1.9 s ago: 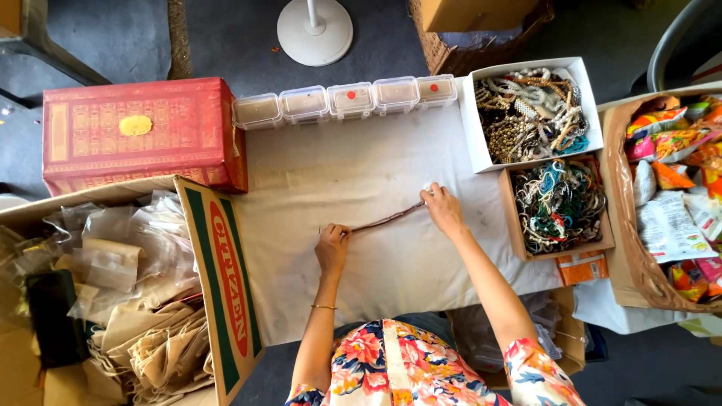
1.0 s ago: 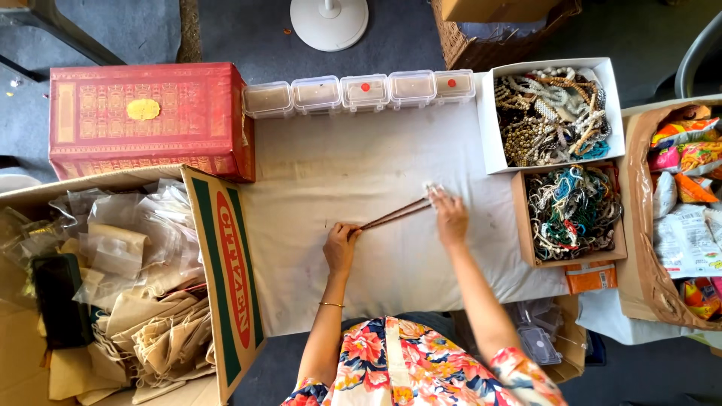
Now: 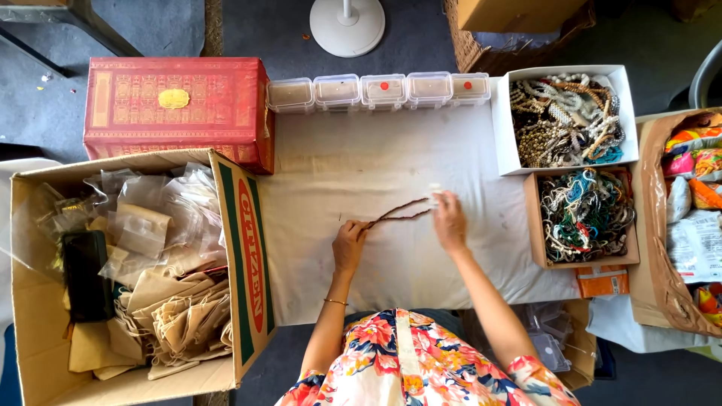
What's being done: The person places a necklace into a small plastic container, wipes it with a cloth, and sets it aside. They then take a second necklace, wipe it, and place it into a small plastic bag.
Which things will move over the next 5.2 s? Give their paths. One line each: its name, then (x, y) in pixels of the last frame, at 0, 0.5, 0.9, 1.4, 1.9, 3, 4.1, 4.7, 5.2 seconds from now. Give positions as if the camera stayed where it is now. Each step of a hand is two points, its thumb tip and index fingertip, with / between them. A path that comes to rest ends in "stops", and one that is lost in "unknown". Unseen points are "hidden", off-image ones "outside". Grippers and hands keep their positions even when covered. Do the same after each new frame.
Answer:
small white cloth: (435, 196) (447, 201) (440, 210) (451, 203) (412, 209) (446, 212) (459, 197) (452, 194) (379, 218)
right hand: (436, 211)/(434, 194) (454, 209)/(448, 198) (440, 216)/(438, 204) (446, 207)/(456, 192) (416, 217)/(414, 208) (446, 216)/(443, 202) (461, 204)/(455, 192) (452, 211)/(449, 200) (397, 229)/(384, 215)

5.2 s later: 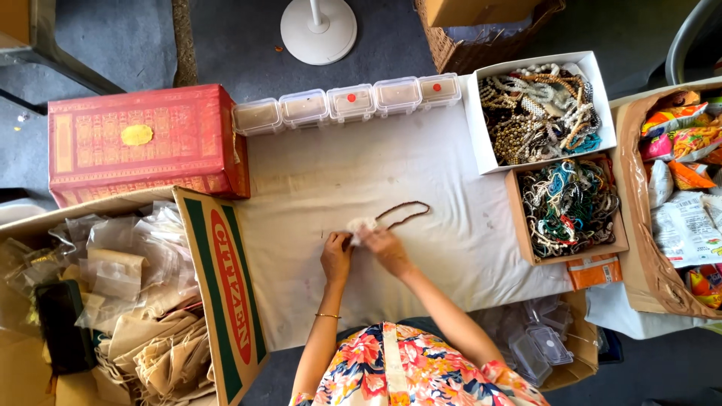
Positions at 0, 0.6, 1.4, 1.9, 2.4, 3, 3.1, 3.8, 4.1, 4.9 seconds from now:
small white cloth: (361, 228) (424, 203) (422, 203) (423, 204) (425, 205) (419, 205) (416, 202) (427, 204) (427, 213) (404, 211)
left hand: (355, 241)/(351, 235) (376, 252)/(371, 249) unknown
right hand: (380, 237)/(366, 224) (432, 216)/(421, 201) (428, 213)/(420, 200) (428, 215)/(420, 200) (430, 214)/(421, 202) (428, 215)/(417, 201) (423, 214)/(416, 198) (431, 219)/(424, 202) (426, 226)/(425, 210) (409, 219)/(399, 208)

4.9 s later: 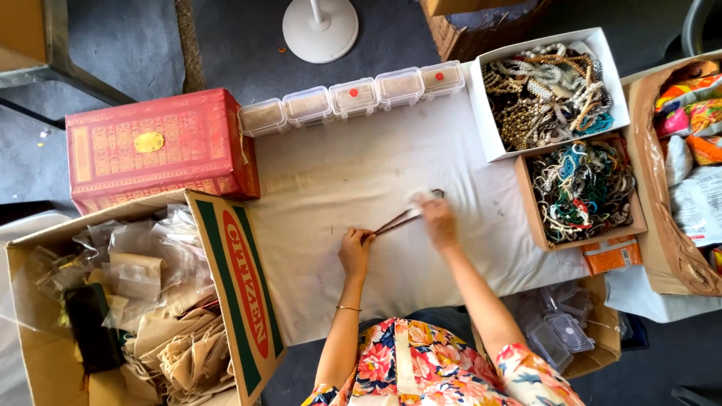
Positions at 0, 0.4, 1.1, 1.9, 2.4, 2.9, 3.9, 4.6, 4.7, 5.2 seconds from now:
dark brown bead necklace: (400, 219) (417, 212) (416, 213) (414, 208) (399, 216) (398, 213) (408, 228) (394, 214) (394, 214) (411, 216)
small white cloth: (417, 202) (396, 219) (557, 155) (548, 166) stops
left hand: (375, 235)/(371, 233) (378, 236)/(376, 233) (381, 232)/(377, 231) (381, 218)/(381, 218) (395, 206)/(403, 208) (386, 204)/(395, 195) (403, 223)/(408, 227) (383, 204)/(385, 192) (386, 204)/(386, 191) (407, 225)/(408, 215)
right hand: (423, 211)/(412, 199) (408, 229)/(397, 217) (525, 169)/(543, 150) (478, 177)/(513, 158) (410, 207)/(407, 207) (407, 212)/(408, 212) (412, 218)/(411, 211) (402, 218)/(403, 215) (396, 229)/(401, 224) (416, 214)/(415, 203)

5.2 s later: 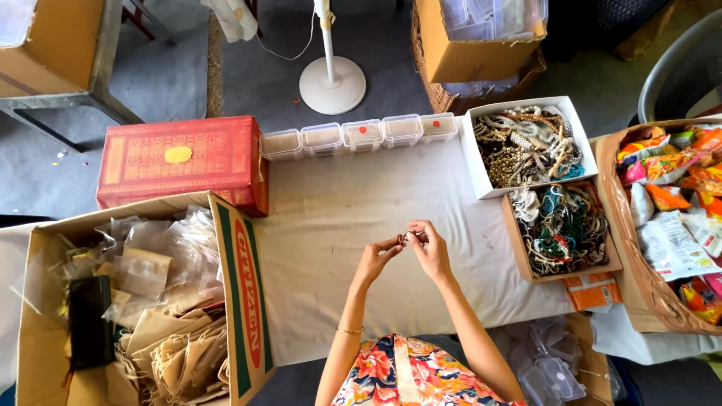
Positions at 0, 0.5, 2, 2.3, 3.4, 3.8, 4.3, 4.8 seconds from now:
dark brown bead necklace: (405, 239) (398, 240) (389, 240) (383, 233) (399, 240) (399, 248) stops
left hand: (400, 247)/(401, 238) (389, 233)/(396, 240) (380, 225)/(390, 232) (376, 228)/(384, 224) (396, 244)/(402, 240) (398, 251)/(401, 246) (406, 249)/(404, 256) (404, 251)/(401, 255)
right hand: (409, 235)/(409, 225) (403, 237)/(400, 238) (400, 242)/(394, 242) (391, 251)/(392, 241) (409, 230)/(397, 229) (405, 231)/(393, 230) (412, 230)/(405, 233) (409, 231)/(401, 236)

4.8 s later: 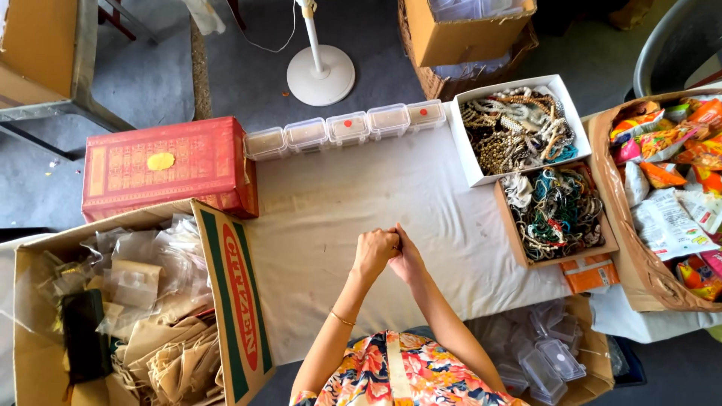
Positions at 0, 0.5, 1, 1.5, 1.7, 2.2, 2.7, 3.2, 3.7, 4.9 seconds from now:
dark brown bead necklace: (396, 240) (395, 241) (395, 245) (387, 229) (384, 227) (391, 236) (390, 240) (392, 240) (390, 240) (398, 237)
left hand: (396, 246)/(392, 250) (397, 245)/(392, 249) (398, 253)/(393, 253) (361, 252)/(359, 253) (357, 255)/(356, 257) (383, 247)/(380, 237) (388, 250)/(386, 229) (389, 249)/(386, 228) (389, 249)/(384, 232) (189, 266)/(190, 269)
right hand: (400, 225)/(392, 232) (399, 225)/(394, 231) (399, 236)/(396, 242) (385, 232)/(381, 221) (381, 234)/(375, 217) (408, 237)/(407, 217) (395, 232)/(393, 226) (396, 234)/(396, 230) (399, 235)/(396, 231) (406, 218)/(405, 212)

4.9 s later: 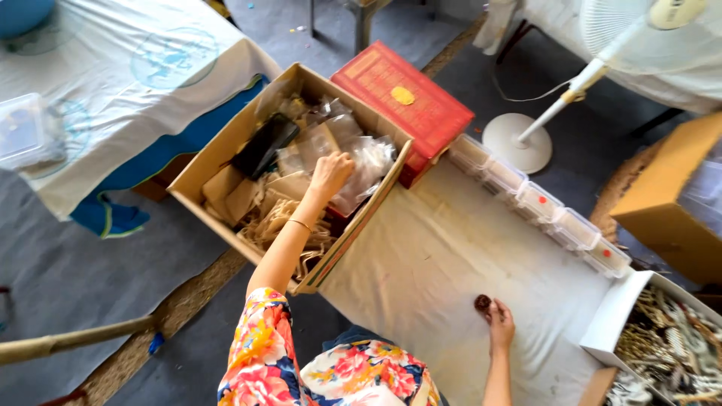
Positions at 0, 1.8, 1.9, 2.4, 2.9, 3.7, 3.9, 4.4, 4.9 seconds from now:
small clear plastic bag: hidden (416, 302) (419, 302) (419, 301) (420, 305) (422, 307) (423, 304) (425, 297) (438, 300)
left hand: (347, 169)/(346, 171) (418, 294)/(415, 288) (419, 294)/(416, 288) (419, 292)/(417, 287) (418, 296)/(416, 291) (420, 296)/(419, 293) (422, 295)/(420, 291) (423, 287)/(421, 283) (438, 290)/(436, 283)
right hand: (494, 303)/(495, 298) outside outside outside outside outside outside (469, 394)/(489, 390) (465, 335)/(472, 328)

